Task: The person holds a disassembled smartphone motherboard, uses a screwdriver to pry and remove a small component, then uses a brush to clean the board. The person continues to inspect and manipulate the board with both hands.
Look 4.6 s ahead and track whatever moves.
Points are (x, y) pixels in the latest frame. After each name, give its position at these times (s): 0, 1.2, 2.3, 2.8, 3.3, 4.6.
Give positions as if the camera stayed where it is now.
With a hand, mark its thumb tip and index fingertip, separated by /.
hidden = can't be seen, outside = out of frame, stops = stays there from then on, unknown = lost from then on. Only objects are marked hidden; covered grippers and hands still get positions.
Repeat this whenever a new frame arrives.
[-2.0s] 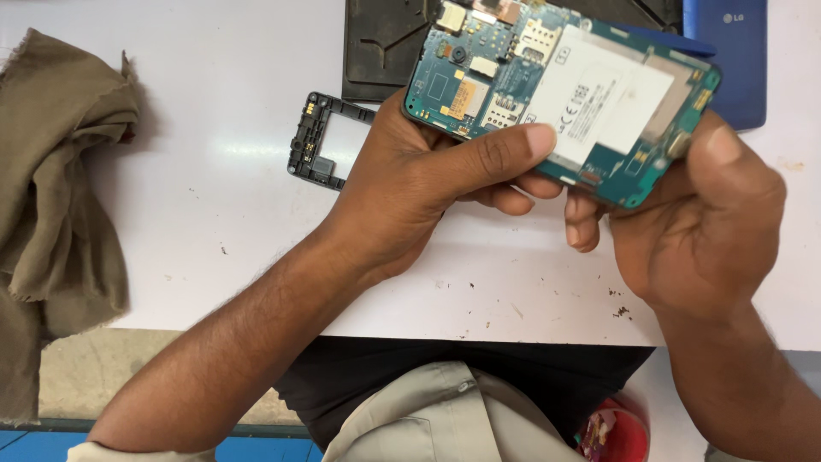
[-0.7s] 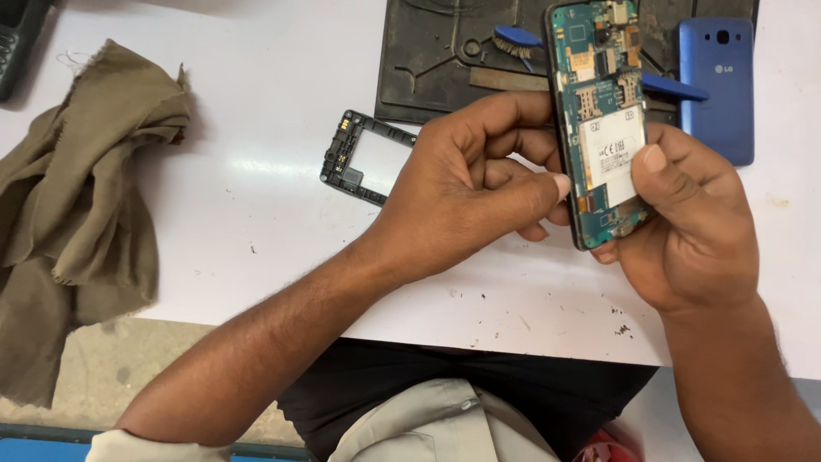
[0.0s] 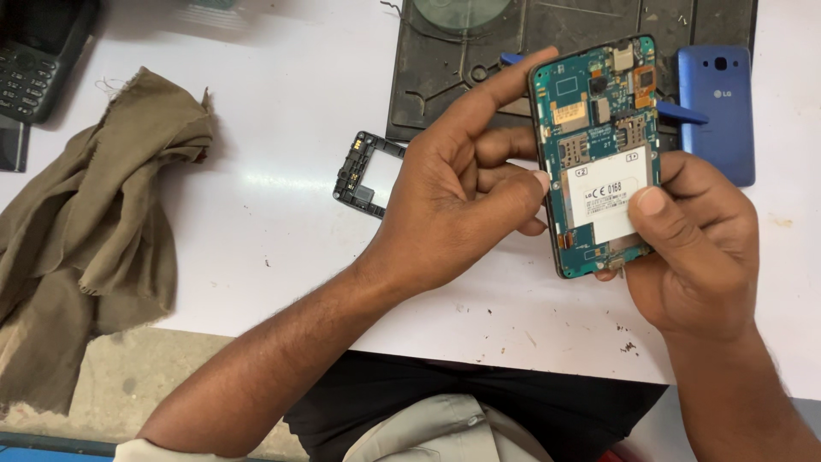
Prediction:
opened smartphone with green motherboard: (597, 157) (592, 168) (568, 185) (569, 238) (568, 256) (567, 271)
blue toothbrush: (667, 110) (667, 110) (667, 110) (667, 110) (667, 110) (668, 220)
left hand: (530, 181)/(534, 58) (512, 167)/(527, 75) (539, 159)/(545, 109) (552, 190)/(562, 152) (562, 217)/(577, 175) (543, 236)/(587, 173)
right hand: (654, 195)/(615, 191) (650, 204)/(624, 199) (622, 226)/(609, 214) (654, 214)/(617, 192) (643, 211)/(625, 204) (678, 248)/(695, 234)

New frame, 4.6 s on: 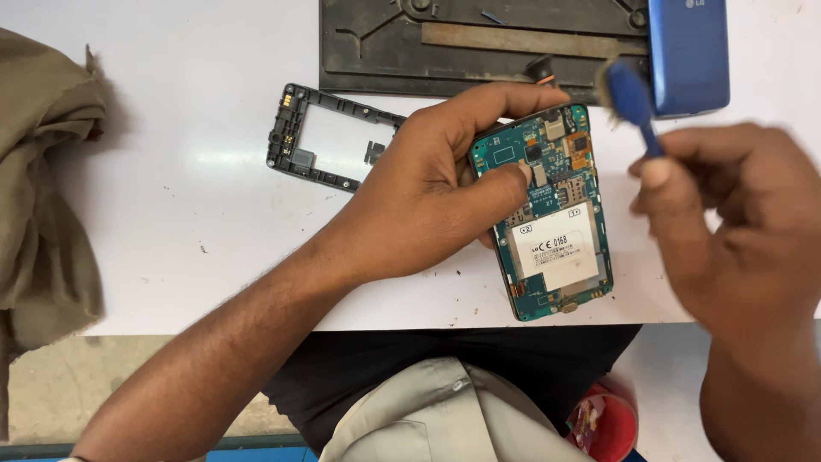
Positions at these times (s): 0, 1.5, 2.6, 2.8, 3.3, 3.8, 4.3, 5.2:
opened smartphone with green motherboard: (544, 213) (553, 214) (604, 153) (599, 151) (594, 123) (581, 78) (549, 100) (548, 106)
blue toothbrush: (652, 144) (712, 126) (688, 258) (670, 259) (721, 197) (760, 37) (724, 36) (717, 53)
left hand: (516, 176)/(560, 97) (525, 188)/(547, 126) (556, 249)/(564, 91) (571, 251)/(571, 83) (530, 122)/(555, 49) (540, 11)/(547, 24) (523, 113)/(538, 82) (521, 124)/(541, 76)
right hand: (663, 174)/(681, 156) (671, 139)/(644, 128) (642, 170)/(655, 169) (627, 173)/(643, 176) (620, 150)/(664, 143) (659, 51)/(636, 98) (741, 27)/(623, 82) outside/(744, 0)

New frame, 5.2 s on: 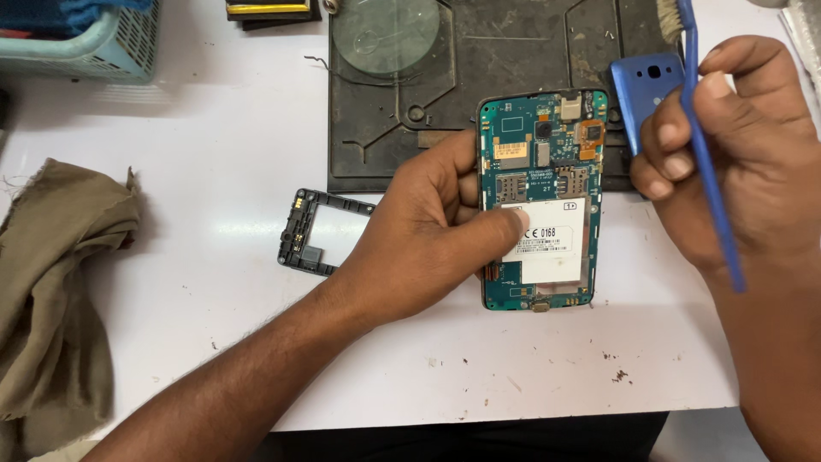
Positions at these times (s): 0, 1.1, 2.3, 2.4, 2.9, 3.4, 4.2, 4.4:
opened smartphone with green motherboard: (541, 200) (540, 222) (542, 231) (542, 230) (540, 232) (528, 206) (521, 205) (527, 210)
blue toothbrush: (702, 144) (732, 115) (711, 122) (709, 124) (718, 109) (733, 112) (613, 128) (646, 108)
orange and black screwdriver: (589, 292) (589, 292) (589, 292) (589, 292) (589, 292) (589, 292) (599, 172) (638, 197)
blue LG phone back cover: (645, 96) (645, 96) (645, 96) (645, 96) (645, 96) (645, 96) (645, 96) (664, 102)
left hand: (516, 219)/(532, 172) (516, 250)/(538, 173) (522, 258)/(547, 182) (524, 257)/(546, 181) (523, 256)/(544, 183) (506, 231)/(526, 167) (494, 229)/(513, 158) (499, 235)/(519, 165)
right hand: (715, 90)/(717, 96) (800, 98)/(749, 145) (761, 93)/(717, 141) (753, 100)/(710, 148) (773, 88)/(724, 131) (764, 75)/(717, 126) (591, 188)/(615, 186) (617, 165)/(647, 183)

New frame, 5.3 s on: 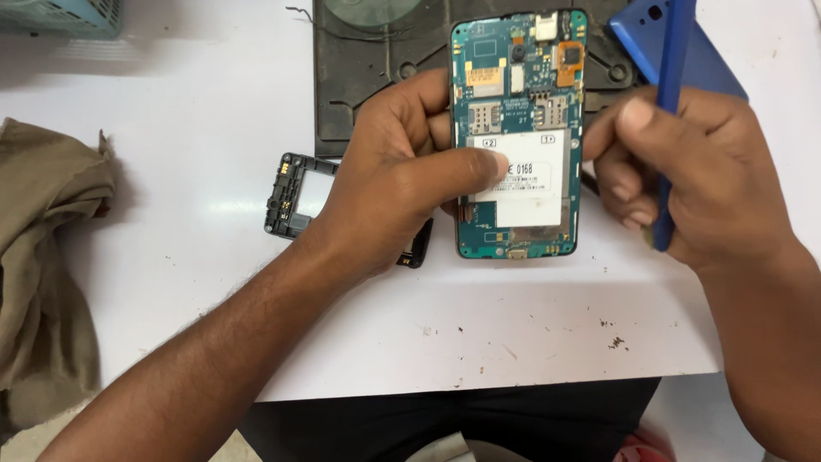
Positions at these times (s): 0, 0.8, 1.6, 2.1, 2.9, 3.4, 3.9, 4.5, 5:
opened smartphone with green motherboard: (517, 135) (519, 118) (491, 103) (500, 112) (494, 100) (487, 116) (493, 125) (522, 121) (524, 134)
blue toothbrush: (670, 109) (657, 118) (560, 103) stops
orange and black screwdriver: (591, 185) (554, 272) stops
left hand: (494, 162)/(505, 117) (497, 146)/(504, 93) (468, 116)/(474, 73) (478, 119)/(490, 88) (474, 126)/(476, 57) (512, 161)/(467, 70) (533, 186)/(473, 66) (542, 222)/(463, 54) (536, 211)/(469, 56)
right hand: (633, 114)/(596, 157) (609, 165)/(589, 174) (591, 121)/(599, 92) (568, 191)/(592, 125) (576, 198)/(567, 174) (539, 231)/(545, 199) (545, 235)/(546, 200) (568, 198)/(556, 174) (564, 183)/(551, 184)

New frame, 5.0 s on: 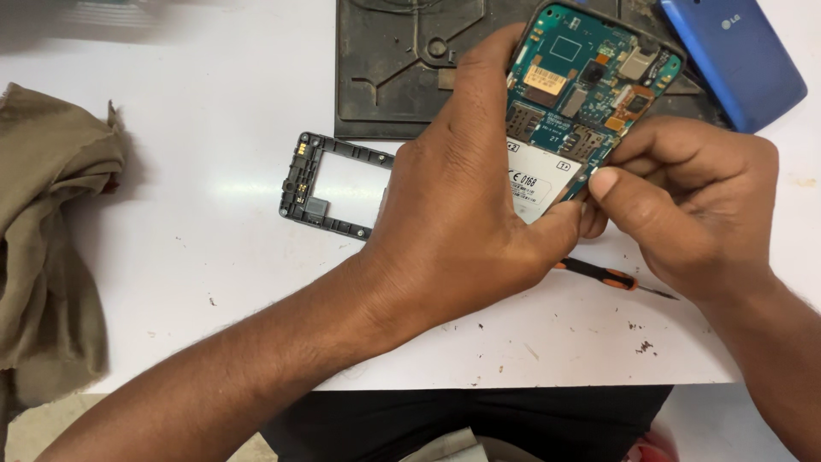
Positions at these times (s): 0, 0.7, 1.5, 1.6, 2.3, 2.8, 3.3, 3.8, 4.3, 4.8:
opened smartphone with green motherboard: (571, 122) (567, 127) (562, 135) (563, 135) (564, 132) (562, 134) (559, 131) (550, 136) (548, 137) (551, 118)
left hand: (582, 207)/(522, 30) (578, 205)/(515, 36) (561, 201)/(509, 53) (557, 203)/(509, 56) (565, 203)/(504, 43) (564, 204)/(498, 53) (567, 211)/(508, 49) (569, 216)/(504, 47) (568, 218)/(503, 53) (558, 191)/(504, 30)
right hand: (607, 177)/(592, 178) (600, 177)/(586, 182) (594, 188)/(579, 187) (593, 188)/(579, 188) (597, 188)/(581, 189) (594, 188)/(578, 189) (596, 186)/(590, 193) (593, 190)/(584, 195) (594, 190)/(582, 194) (600, 163)/(586, 169)

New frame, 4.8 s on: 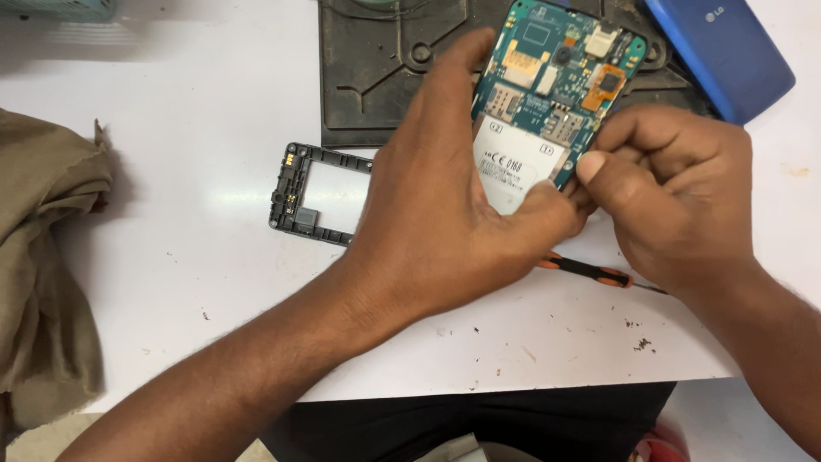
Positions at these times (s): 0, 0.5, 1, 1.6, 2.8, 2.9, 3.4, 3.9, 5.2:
opened smartphone with green motherboard: (539, 118) (547, 116) (543, 120) (538, 130) (539, 139) (539, 140) (542, 138) (553, 125) (593, 117)
left hand: (547, 193)/(485, 32) (535, 212)/(477, 55) (536, 216)/(481, 55) (527, 226)/(476, 36) (527, 224)/(484, 32) (527, 225)/(487, 32) (531, 218)/(494, 14) (555, 203)/(481, 18) (498, 101)/(545, 75)
right hand: (592, 161)/(578, 168) (591, 157)/(578, 161) (587, 166)/(576, 167) (586, 178)/(573, 179) (579, 195)/(562, 181) (579, 195)/(562, 181) (580, 196)/(561, 176) (587, 184)/(580, 162) (662, 161)/(615, 127)

